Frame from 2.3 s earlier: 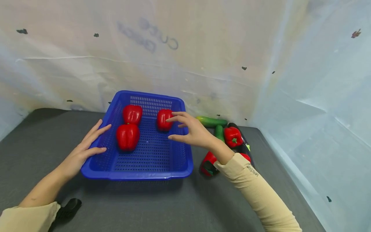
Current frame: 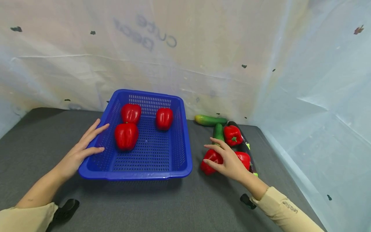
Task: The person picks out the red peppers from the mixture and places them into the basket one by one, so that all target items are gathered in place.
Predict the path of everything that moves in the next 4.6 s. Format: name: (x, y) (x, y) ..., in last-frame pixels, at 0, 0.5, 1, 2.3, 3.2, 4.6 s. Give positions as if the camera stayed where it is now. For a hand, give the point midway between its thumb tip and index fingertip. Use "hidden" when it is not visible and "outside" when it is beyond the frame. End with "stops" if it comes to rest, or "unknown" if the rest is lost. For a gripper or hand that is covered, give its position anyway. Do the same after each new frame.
red bell pepper: (212, 162) (213, 161) (212, 161) (206, 155) (208, 141) (192, 124)
right hand: (202, 155) (205, 160) (204, 162) (199, 160) (202, 146) (187, 131)

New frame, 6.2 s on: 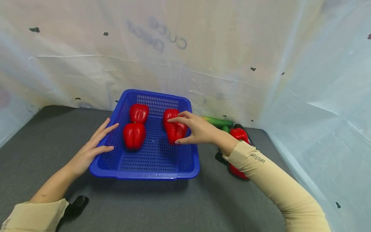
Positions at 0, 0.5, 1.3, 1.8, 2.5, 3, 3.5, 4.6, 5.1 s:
red bell pepper: (177, 130) (173, 135) (168, 140) (171, 139) stops
right hand: (169, 133) (165, 135) (160, 141) (164, 138) (167, 132) (172, 130) (183, 128) (209, 141) (218, 149)

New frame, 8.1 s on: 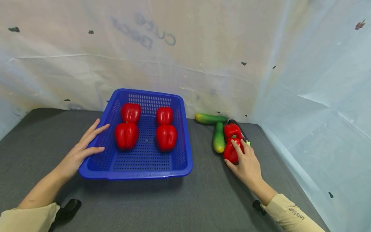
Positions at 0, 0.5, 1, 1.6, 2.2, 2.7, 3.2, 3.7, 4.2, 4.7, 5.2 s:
red bell pepper: (234, 151) (233, 150) (232, 144) (229, 138) (220, 137) (210, 135) (202, 128) (190, 125) (175, 126) (157, 127) (142, 143)
right hand: (226, 152) (224, 152) (224, 148) (221, 143) (213, 143) (203, 141) (196, 135) (185, 133) (170, 135) (152, 134) (135, 148)

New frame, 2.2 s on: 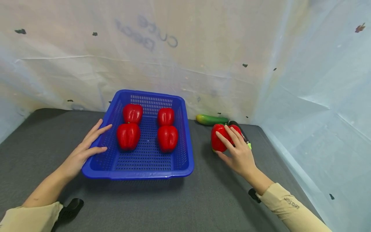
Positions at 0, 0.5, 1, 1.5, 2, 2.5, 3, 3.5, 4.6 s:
red bell pepper: (221, 138) (211, 136) (204, 128) (192, 126) (177, 127) (160, 127) (145, 144) (139, 155) (125, 157)
right hand: (214, 144) (204, 142) (197, 135) (186, 134) (171, 135) (154, 135) (137, 148) (130, 157) (113, 157)

